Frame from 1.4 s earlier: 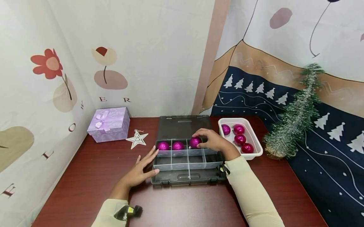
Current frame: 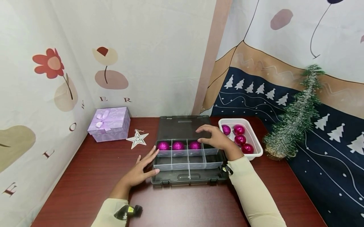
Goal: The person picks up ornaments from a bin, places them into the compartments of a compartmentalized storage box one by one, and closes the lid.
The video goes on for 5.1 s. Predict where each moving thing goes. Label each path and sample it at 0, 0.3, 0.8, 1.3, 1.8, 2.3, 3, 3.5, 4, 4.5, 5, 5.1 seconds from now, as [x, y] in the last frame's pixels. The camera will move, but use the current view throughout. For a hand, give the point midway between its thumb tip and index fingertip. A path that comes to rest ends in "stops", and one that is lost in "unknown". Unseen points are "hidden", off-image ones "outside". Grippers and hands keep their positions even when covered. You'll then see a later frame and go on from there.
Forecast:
right hand: [192, 137] [197, 133] [207, 131] [215, 128] [221, 127] [222, 128] [223, 130] [221, 132] [223, 131] [226, 126] stops

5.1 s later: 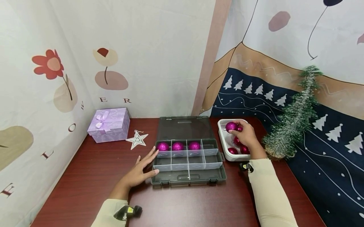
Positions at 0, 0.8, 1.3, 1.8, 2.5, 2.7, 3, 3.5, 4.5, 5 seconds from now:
purple glitter ball ornament: [231, 127] [224, 130] [216, 134] [213, 138] [211, 142] [210, 142] [210, 143] [208, 145] stops
right hand: [227, 126] [218, 129] [211, 134] [207, 138] [205, 142] [204, 143] [204, 143] [205, 142] [217, 138] [222, 138]

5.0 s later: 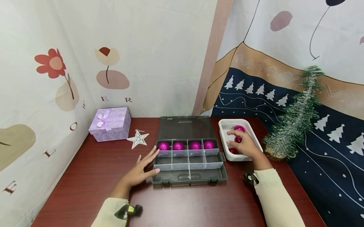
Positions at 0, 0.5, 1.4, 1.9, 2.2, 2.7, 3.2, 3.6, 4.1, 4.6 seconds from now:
shiny crimson ball ornament: [234, 151] [234, 151] [234, 151] [232, 149] [233, 149] [232, 147] [234, 140] [233, 139] [231, 137] [228, 136]
right hand: [223, 138] [229, 138] [227, 149] [228, 150] [229, 151] [229, 148] [230, 140] [229, 140] [226, 138] [222, 137]

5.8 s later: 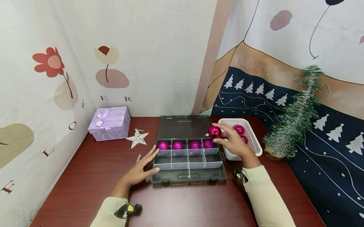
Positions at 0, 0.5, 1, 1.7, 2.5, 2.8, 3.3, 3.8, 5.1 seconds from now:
shiny crimson ball ornament: [214, 132] [207, 133] [203, 133] [186, 136] [172, 143] [168, 149] [164, 153] [164, 155] [162, 159]
right hand: [207, 133] [200, 134] [195, 134] [179, 138] [164, 144] [161, 150] [158, 154] [157, 156] [184, 139]

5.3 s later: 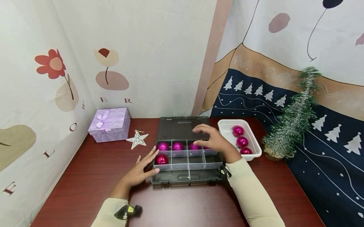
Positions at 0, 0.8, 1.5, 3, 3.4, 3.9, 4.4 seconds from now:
shiny magenta ball ornament: [242, 142] [242, 142] [242, 142] [235, 143] [235, 143] [237, 137] [234, 132]
right hand: [188, 138] [215, 135] [228, 134] [230, 142] [230, 142] [232, 136] [230, 131]

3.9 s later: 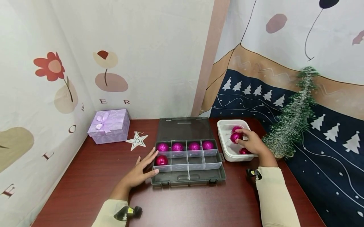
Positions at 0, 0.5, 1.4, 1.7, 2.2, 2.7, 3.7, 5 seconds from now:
shiny magenta ball ornament: [236, 137] [233, 132] [214, 134] [208, 135] [196, 135] [186, 142] [179, 152] [178, 160]
right hand: [231, 136] [229, 131] [210, 133] [204, 134] [191, 136] [181, 141] [175, 152] [181, 149]

